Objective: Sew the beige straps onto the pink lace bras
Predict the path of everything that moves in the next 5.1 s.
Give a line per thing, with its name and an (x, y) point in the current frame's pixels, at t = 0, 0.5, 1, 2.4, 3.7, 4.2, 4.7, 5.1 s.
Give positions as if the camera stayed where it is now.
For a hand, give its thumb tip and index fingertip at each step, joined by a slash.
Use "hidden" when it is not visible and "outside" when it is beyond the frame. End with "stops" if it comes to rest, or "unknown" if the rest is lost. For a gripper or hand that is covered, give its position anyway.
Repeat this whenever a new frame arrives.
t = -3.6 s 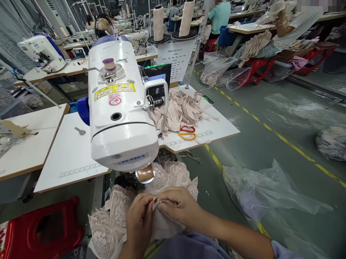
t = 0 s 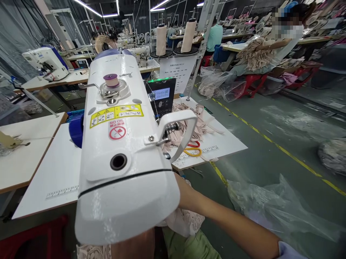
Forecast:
pink lace bra: (181, 222) (182, 220) (179, 219) outside hidden (174, 234) (154, 258) (154, 258)
red and yellow scissors: (191, 148) (191, 148) (191, 148) (191, 148) (190, 147) (206, 195) (164, 251) outside
left hand: (156, 218)/(151, 203) (149, 215)/(146, 202) (139, 215)/(146, 199) (114, 245)/(117, 242) unknown
right hand: (157, 189)/(145, 184) (157, 189)/(143, 182) (156, 190)/(144, 179) (130, 230)/(132, 230) (194, 146)/(189, 142) (212, 202)/(201, 190) (177, 254)/(164, 236) outside/(173, 243)

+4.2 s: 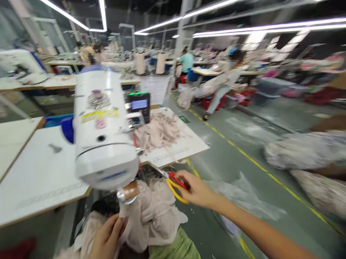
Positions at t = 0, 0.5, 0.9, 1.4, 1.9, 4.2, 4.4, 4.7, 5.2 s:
pink lace bra: (149, 219) (131, 240) (130, 240) (130, 241) (143, 220) (148, 203) (146, 200) (143, 201) (145, 198)
red and yellow scissors: (172, 181) (140, 229) (149, 234) (140, 233) (164, 171) (162, 149) stops
left hand: (124, 218)/(128, 218) (123, 226)/(128, 230) (118, 221)/(119, 239) (119, 222)/(120, 238) (114, 221)/(116, 214) (126, 205)/(127, 196) (123, 204)/(124, 196) (120, 205)/(122, 198) (128, 204)/(129, 195)
right hand: (179, 189)/(171, 180) (151, 237)/(141, 222) (160, 248)/(148, 227) (147, 241)/(138, 225) (164, 172)/(163, 167) unknown

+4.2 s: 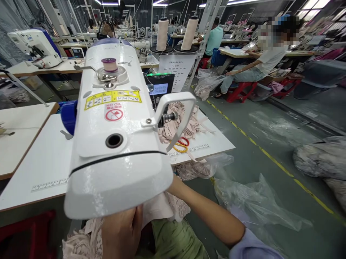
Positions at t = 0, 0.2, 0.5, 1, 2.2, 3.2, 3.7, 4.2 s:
pink lace bra: (162, 207) (160, 204) (158, 205) (160, 203) (159, 240) (158, 229) (165, 235) (177, 243)
beige strap: hidden hidden hidden hidden (155, 192) (125, 209) hidden hidden
left hand: (138, 206)/(138, 195) (134, 206)/(135, 195) (131, 207)/(133, 198) (140, 207)/(141, 197) (151, 241)/(145, 220) unknown

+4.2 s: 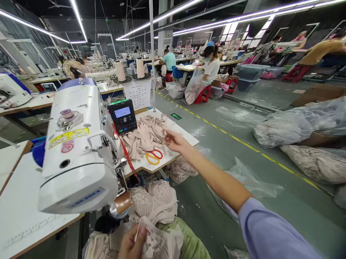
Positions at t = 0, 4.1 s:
pink lace bra: (159, 242) (137, 223)
left hand: (143, 223)/(151, 229) (121, 217)/(124, 206)
right hand: (162, 130)/(161, 134) (120, 185)/(121, 184)

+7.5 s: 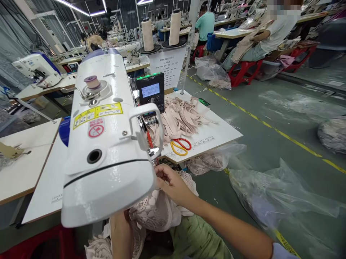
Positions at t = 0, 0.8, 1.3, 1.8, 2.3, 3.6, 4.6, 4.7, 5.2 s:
pink lace bra: (154, 210) (155, 209) (176, 233) (153, 240) (142, 242) (158, 227) (144, 239) (140, 236) (144, 235)
beige strap: hidden hidden (170, 205) (125, 231) outside hidden (161, 236) (163, 221) (161, 229)
left hand: (128, 200)/(132, 189) (116, 198)/(126, 195) (136, 216)/(148, 214) unknown
right hand: (155, 178)/(153, 175) (152, 189)/(154, 181) (166, 212)/(165, 212) (177, 232)/(176, 230) (189, 209)/(190, 205) (171, 212)/(171, 215) (172, 224)/(174, 225) (175, 215)/(176, 219) (160, 232)/(164, 239)

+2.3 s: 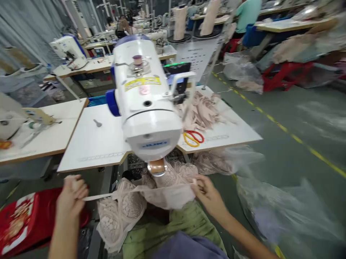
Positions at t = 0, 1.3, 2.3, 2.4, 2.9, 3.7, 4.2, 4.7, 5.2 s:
pink lace bra: (149, 198) (163, 191) (151, 195) (148, 192) (152, 192) (151, 191) (153, 192) (152, 190) (156, 188)
beige strap: (100, 196) hidden (165, 197) (169, 187) (167, 191) (166, 190) (169, 194) (171, 193) (179, 191)
left hand: (85, 176)/(91, 179) (169, 202)/(179, 196) (162, 198)/(164, 194) (158, 194)/(160, 187) (167, 193)/(167, 190) (165, 192)/(163, 182) (167, 198)/(164, 186) (167, 194)/(166, 183) (171, 193)/(171, 181)
right hand: (192, 186)/(192, 184) (176, 182)/(175, 186) (176, 191)/(177, 192) (180, 185)/(179, 189) (166, 191)/(167, 198) (168, 191)/(166, 192) (174, 197)/(171, 201) (172, 196)/(170, 197) (179, 194)/(178, 190)

